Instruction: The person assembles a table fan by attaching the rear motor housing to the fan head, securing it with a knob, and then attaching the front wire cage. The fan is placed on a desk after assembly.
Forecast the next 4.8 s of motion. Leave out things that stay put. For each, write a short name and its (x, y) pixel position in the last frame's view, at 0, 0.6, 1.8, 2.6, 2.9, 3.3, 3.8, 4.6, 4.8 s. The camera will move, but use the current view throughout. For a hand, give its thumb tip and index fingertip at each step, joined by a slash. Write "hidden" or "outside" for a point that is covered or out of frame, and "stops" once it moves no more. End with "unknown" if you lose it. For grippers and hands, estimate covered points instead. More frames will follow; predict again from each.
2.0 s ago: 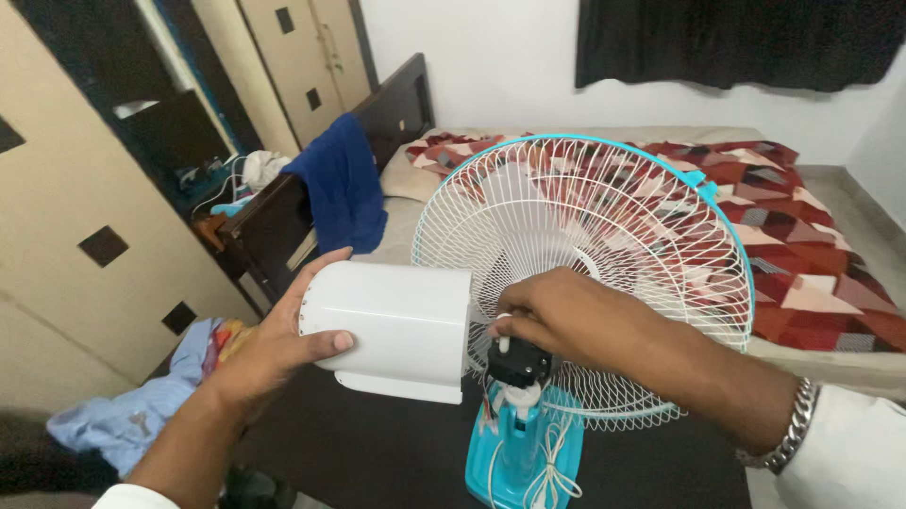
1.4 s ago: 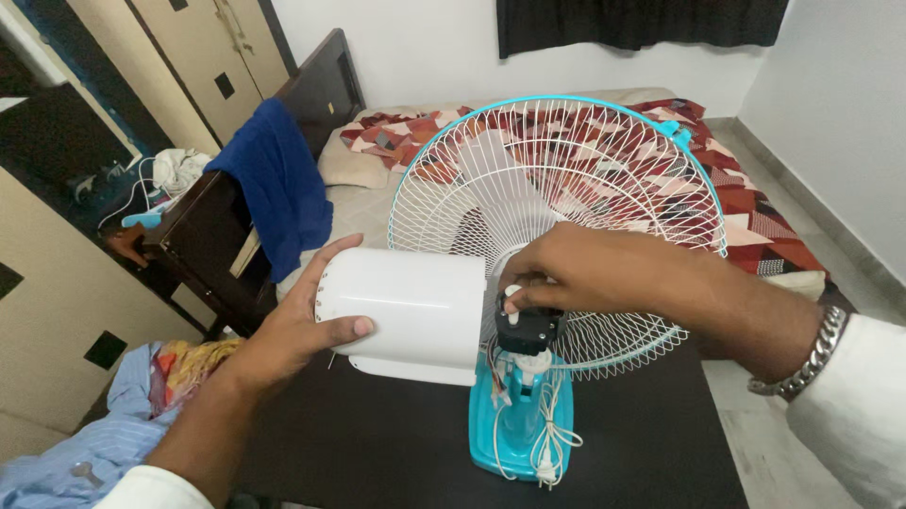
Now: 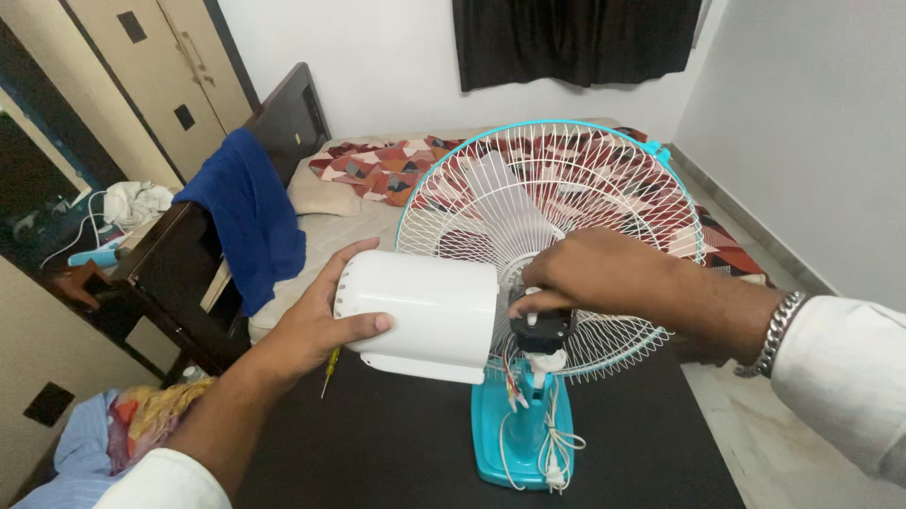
white plastic motor housing: (418, 314) (426, 318) (414, 331) (404, 329) (406, 333) (407, 336) stops
left hand: (389, 323)/(372, 245) (398, 326)/(382, 248) (385, 340)/(369, 266) (378, 340)/(359, 266) (381, 342)/(362, 269) (382, 346)/(359, 272) (381, 349)/(362, 272) (388, 345)/(368, 274) (388, 346)/(369, 274)
right hand: (525, 321)/(558, 299) (525, 297)/(546, 288) (518, 315)/(535, 291) (531, 322)/(516, 310) (531, 324)/(545, 298) (526, 309)/(550, 291) (522, 314)/(532, 296) (532, 315)/(540, 290) (539, 315)/(515, 304)

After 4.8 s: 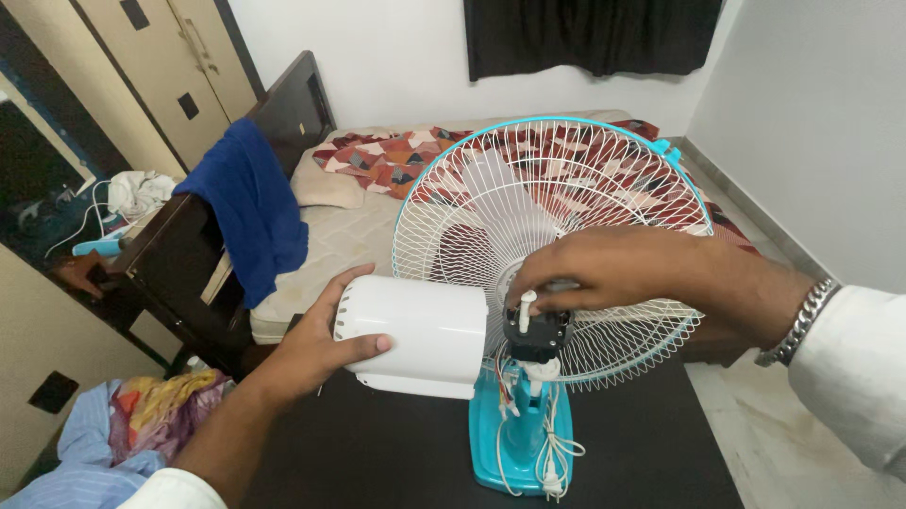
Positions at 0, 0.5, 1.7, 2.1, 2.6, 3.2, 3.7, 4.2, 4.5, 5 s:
white plastic motor housing: (412, 335) (416, 336) (413, 342) (416, 347) (415, 351) (416, 351) (410, 351) (456, 350) (494, 372) (527, 375)
small white plastic knob: (527, 304) (528, 304) (524, 296) (528, 295) (523, 296) (528, 301) (531, 290) (625, 350) (601, 436) hidden
left hand: (386, 344)/(369, 270) (391, 344)/(374, 272) (390, 349)/(371, 279) (393, 355)/(375, 283) (392, 360)/(372, 288) (396, 360)/(369, 289) (386, 362)/(365, 289) (445, 399)/(379, 310) (531, 446)/(422, 350) (504, 426)/(485, 387)
right hand: (539, 317)/(515, 305) (524, 336)/(496, 301) (519, 309)/(502, 282) (515, 319)/(544, 289) (521, 307)/(554, 288) (514, 308)/(553, 287) (534, 298)/(523, 290) (595, 304)/(583, 333) (571, 362)/(548, 411) (547, 374)/(532, 416)

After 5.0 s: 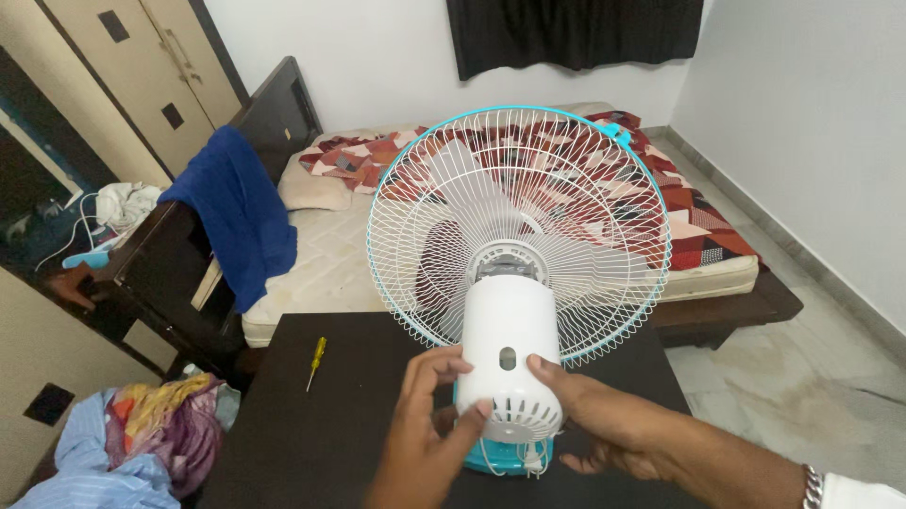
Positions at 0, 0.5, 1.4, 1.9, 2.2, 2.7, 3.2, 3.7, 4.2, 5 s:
white plastic motor housing: (510, 356) (510, 420) (512, 429) (518, 387) (513, 375) (510, 344) (510, 330) (509, 326) (507, 315) (503, 317)
small white plastic knob: hidden hidden hidden hidden hidden hidden (570, 395) (568, 384) (654, 243) (697, 238)
left hand: (487, 404)/(469, 369) (424, 363)/(435, 371) (461, 321)/(500, 347) (492, 331)/(473, 328) (500, 331)/(470, 320) (510, 303)/(470, 293) (504, 287)/(460, 283) (509, 276)/(473, 273) (503, 271)/(466, 270) (531, 291)/(473, 258)
right hand: (529, 354)/(518, 396) (540, 456)/(541, 454) (541, 472)/(528, 436) (549, 404)/(524, 410) (539, 376)/(515, 396) (534, 342)/(526, 372) (554, 315)/(547, 347) (557, 310)/(547, 341) (603, 264)/(654, 244) (705, 223)/(688, 232)

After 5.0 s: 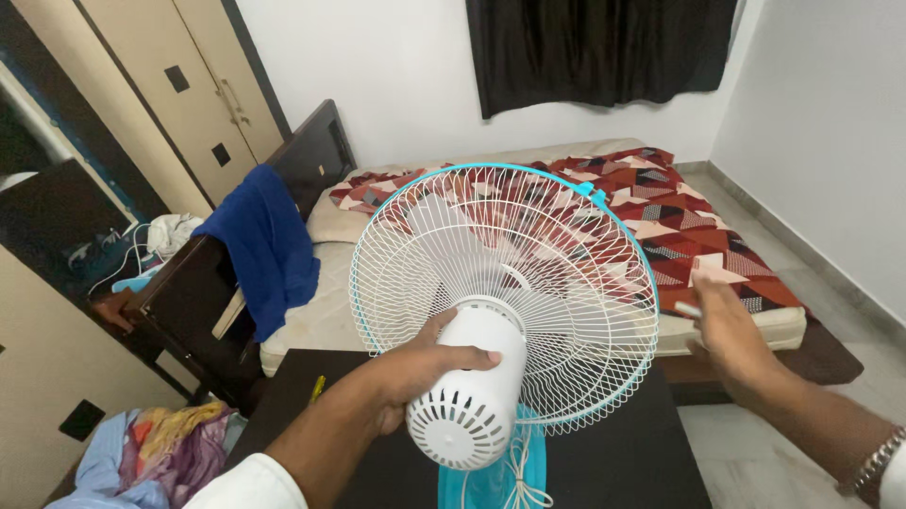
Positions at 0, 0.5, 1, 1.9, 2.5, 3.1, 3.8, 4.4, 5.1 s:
small white plastic knob: (688, 310) hidden hidden (583, 481) (583, 481) (583, 481) hidden hidden hidden
left hand: (492, 363)/(450, 316) (490, 353)/(455, 313) (490, 354)/(449, 318) (493, 356)/(451, 316) (482, 351)/(450, 313) (480, 353)/(471, 357) (460, 342)/(488, 392) (450, 333)/(489, 378) (451, 328)/(491, 358)
right hand: (709, 286)/(694, 293) (644, 459)/(631, 459) (596, 492)/(589, 479) (669, 274)/(684, 230) (592, 317)/(646, 223) (569, 395)/(569, 386) (525, 366)/(476, 390) (540, 385)/(464, 399) (520, 373)/(501, 397)

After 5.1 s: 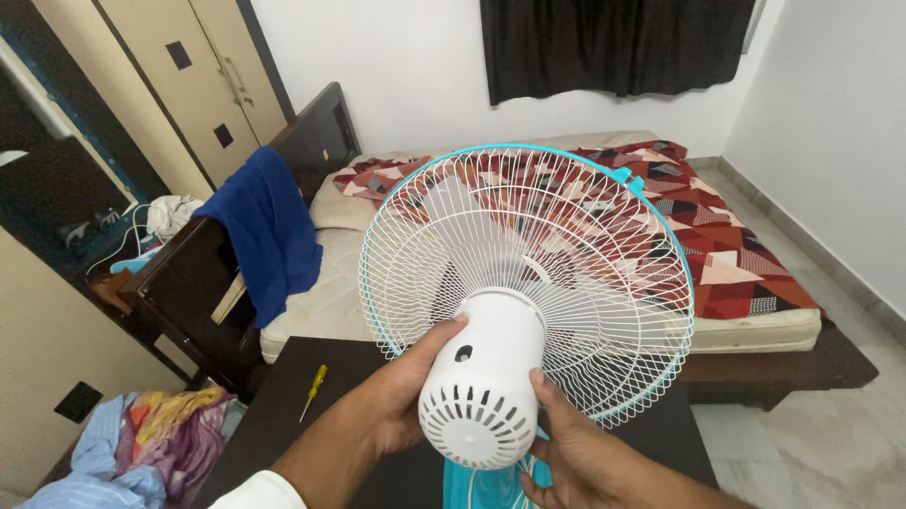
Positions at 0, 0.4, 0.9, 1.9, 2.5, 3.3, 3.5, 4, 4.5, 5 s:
left hand: (462, 318)/(504, 351) (470, 317)/(504, 348) (473, 308)/(504, 340) (481, 310)/(515, 338) (481, 312)/(518, 350) (480, 307)/(507, 343) (482, 309)/(507, 343) (476, 309)/(505, 337) (485, 306)/(509, 329) (508, 323)/(507, 340)
right hand: (534, 367)/(511, 391) (538, 350)/(510, 382) (536, 342)/(504, 373) (538, 343)/(509, 373) (538, 352)/(519, 380) (533, 344)/(516, 365) (531, 344)/(516, 365) (536, 348)/(528, 361) (542, 335)/(517, 362) (531, 318)/(512, 358)

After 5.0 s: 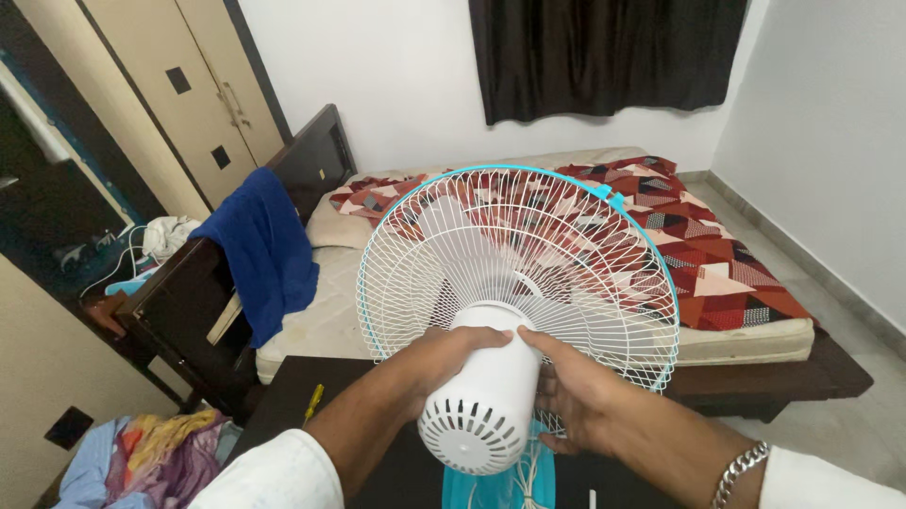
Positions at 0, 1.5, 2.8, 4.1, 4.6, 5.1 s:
left hand: (502, 337)/(502, 353) (500, 331)/(446, 334) (485, 325)/(514, 356) (473, 323)/(509, 353) (474, 325)/(513, 350) (490, 322)/(516, 356)

